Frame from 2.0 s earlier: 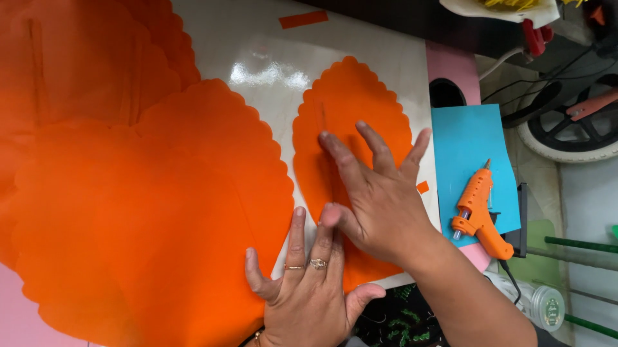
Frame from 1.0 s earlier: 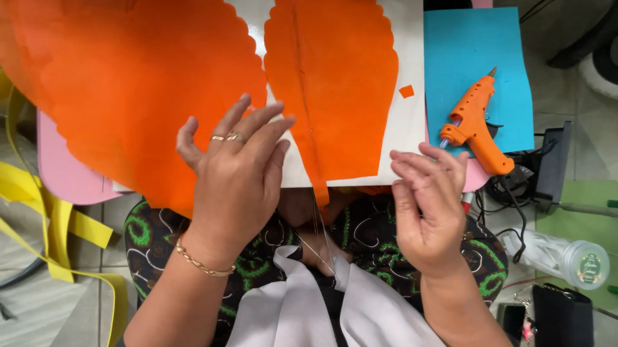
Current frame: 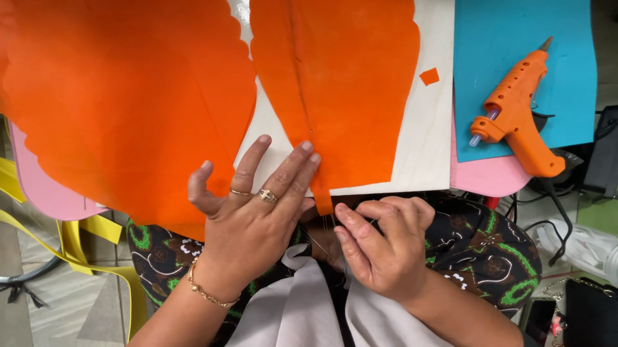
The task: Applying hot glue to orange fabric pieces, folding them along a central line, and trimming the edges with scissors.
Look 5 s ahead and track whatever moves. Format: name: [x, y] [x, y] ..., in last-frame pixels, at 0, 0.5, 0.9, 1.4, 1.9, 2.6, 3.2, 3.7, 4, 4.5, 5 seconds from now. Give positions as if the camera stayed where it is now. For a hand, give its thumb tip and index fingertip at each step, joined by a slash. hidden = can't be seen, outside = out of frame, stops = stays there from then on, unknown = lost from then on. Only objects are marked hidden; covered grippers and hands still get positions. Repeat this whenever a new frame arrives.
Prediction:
narrow orange fabric strip: [324, 205] [324, 205] [324, 205] [324, 205] [324, 205] [324, 205] [324, 205] [331, 209] [326, 204] [346, 214] [332, 207]
left hand: [308, 190]/[318, 159] [298, 187]/[319, 157] [282, 190]/[313, 165] [275, 193]/[309, 169] [283, 195]/[301, 163] [291, 296]/[311, 267] [212, 270]/[242, 242] [326, 218]/[322, 202] [330, 214]/[324, 208] [378, 236]/[378, 233] [344, 234]/[345, 220]
right hand: [341, 228]/[341, 208] [350, 223]/[327, 198] [336, 210]/[318, 194] [346, 219]/[317, 209] [444, 276]/[434, 263] [369, 327]/[378, 285] [398, 288]/[415, 262] [415, 318]/[428, 300] outside [492, 320]/[491, 311] [472, 284]/[476, 278]

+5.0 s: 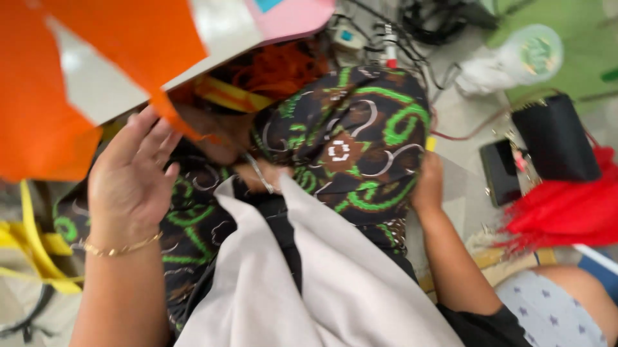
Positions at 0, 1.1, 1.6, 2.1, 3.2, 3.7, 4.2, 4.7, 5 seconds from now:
black-handled scissors: hidden hidden hidden hidden [345, 254] [146, 198] [132, 187] [233, 108] [271, 103]
left hand: [134, 120]/[151, 115] [101, 220]/[119, 195] [76, 249]/[93, 226] [76, 245]/[92, 222] [128, 230]/[141, 236] [120, 210]/[151, 196] [56, 168]/[87, 167] [142, 157]/[161, 152] [163, 150]/[168, 130]
right hand: [410, 165]/[412, 158] [361, 79]/[352, 73] [305, 65]/[299, 60] [321, 91]/[323, 86] [341, 264]/[341, 251] [167, 214]/[163, 200] [195, 195]/[191, 194] [226, 120]/[202, 113] [270, 95]/[246, 110]

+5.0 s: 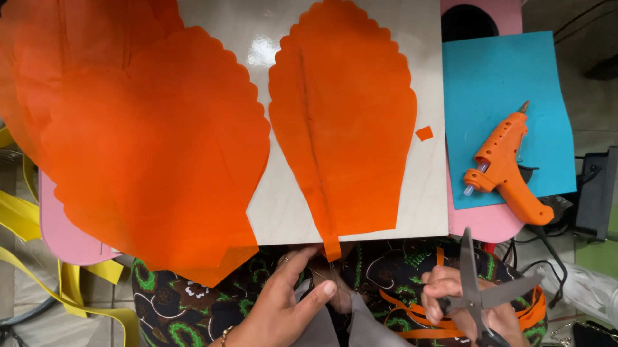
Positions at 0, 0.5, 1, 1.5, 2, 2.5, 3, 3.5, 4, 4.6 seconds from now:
small orange scalloped fabric petal: [344, 120] [344, 120] [344, 120] [344, 120] [344, 120] [344, 120] [336, 126] stops
narrow orange fabric strip: [333, 253] [338, 267] [341, 285] [340, 286] [345, 286] [343, 287] [303, 279] [283, 281] [295, 272] [295, 270]
black-handled scissors: [473, 301] [463, 293] [466, 286] [452, 272] [431, 258] [425, 252] [403, 278] [409, 278] [387, 269] [383, 268]
left hand: [329, 282]/[322, 243] [334, 277]/[341, 274] [335, 281]/[348, 267] [333, 286]/[345, 269] [340, 288]/[350, 264] [337, 291]/[345, 261] [299, 276]/[317, 267] [275, 259]/[299, 275] [291, 270]/[311, 270] [290, 272]/[308, 255]
right hand: [473, 290]/[431, 282] [485, 312]/[439, 288] [500, 318]/[457, 273] [482, 290]/[438, 281] [471, 284]/[430, 273] [459, 278]/[426, 271] [443, 308]/[401, 290] [449, 303]/[404, 293] [422, 293]/[382, 286] [410, 293]/[380, 285]

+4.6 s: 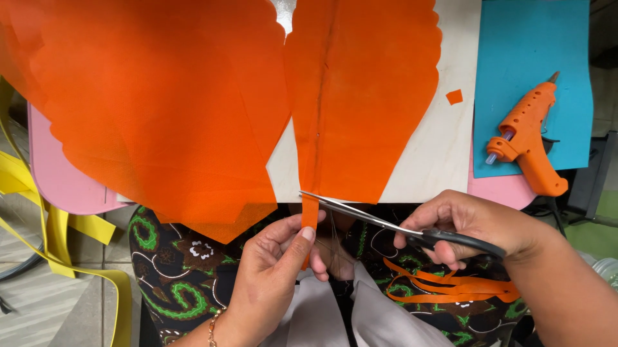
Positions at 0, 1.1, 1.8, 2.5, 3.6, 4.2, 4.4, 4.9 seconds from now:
narrow orange fabric strip: [308, 231] [306, 231] [325, 287] [304, 296] stops
black-handled scissors: [404, 230] [404, 222] [444, 303] [451, 321] [444, 289] [488, 306] [491, 302] [465, 281]
left hand: [310, 230]/[326, 216] [306, 229]/[322, 208] [327, 316]/[324, 272] [304, 187]/[321, 153] [352, 260]/[335, 221] [304, 164]/[320, 126] [272, 125]/[313, 87] [308, 124]/[327, 86]
right hand: [436, 252]/[395, 248] [433, 247]/[404, 242] outside/[443, 300] outside/[454, 323] [437, 337]/[449, 294] outside/[486, 308] outside/[486, 303] [443, 325]/[466, 283]

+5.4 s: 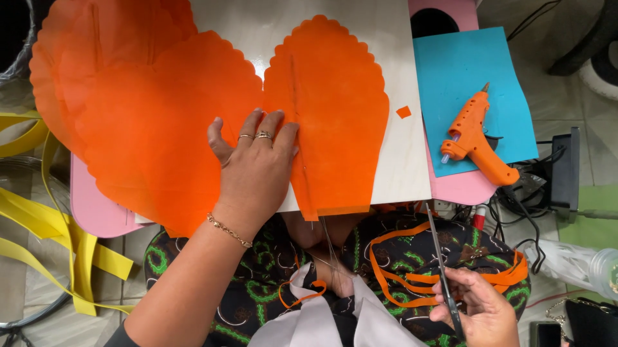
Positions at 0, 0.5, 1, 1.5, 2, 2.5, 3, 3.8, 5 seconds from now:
black-handled scissors: [442, 270] outside hidden hidden hidden hidden hidden hidden hidden
thin metal wire: hidden hidden [338, 258] [338, 258] [338, 258] [338, 272] outside outside [477, 158]
left hand: [283, 141]/[286, 137] [314, 269]/[320, 263] [307, 289]/[301, 264] [299, 272]/[299, 265] [318, 253]/[317, 251] [304, 270]/[320, 270] outside outside [324, 221]/[334, 173]
right hand: [430, 311]/[444, 274] outside outside unknown

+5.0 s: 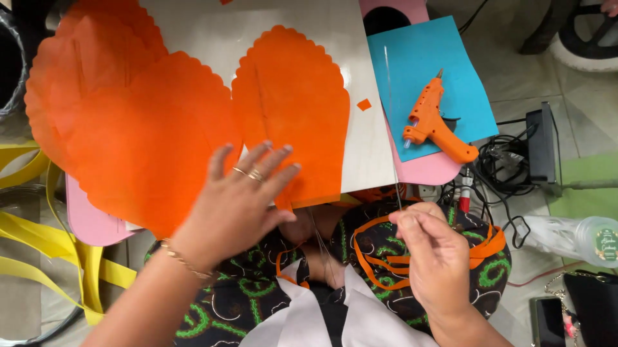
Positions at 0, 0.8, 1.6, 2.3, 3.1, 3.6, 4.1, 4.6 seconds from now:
small orange scalloped fabric petal: [293, 116] [292, 114] [290, 113] [285, 104] stops
thin metal wire: [393, 135] [319, 94] [300, 89] [297, 86] [294, 85] [294, 86] [292, 85] [294, 90]
left hand: [289, 212]/[293, 167] [303, 164]/[303, 124] [313, 137]/[304, 96] [311, 129]/[304, 90] [320, 132]/[310, 94] stops
right hand: [406, 223]/[393, 217] [343, 171]/[340, 164] [324, 168]/[323, 161] [322, 165]/[322, 156] [322, 166]/[321, 156] [323, 165]/[322, 154] [322, 163]/[322, 153] [325, 164]/[323, 158]

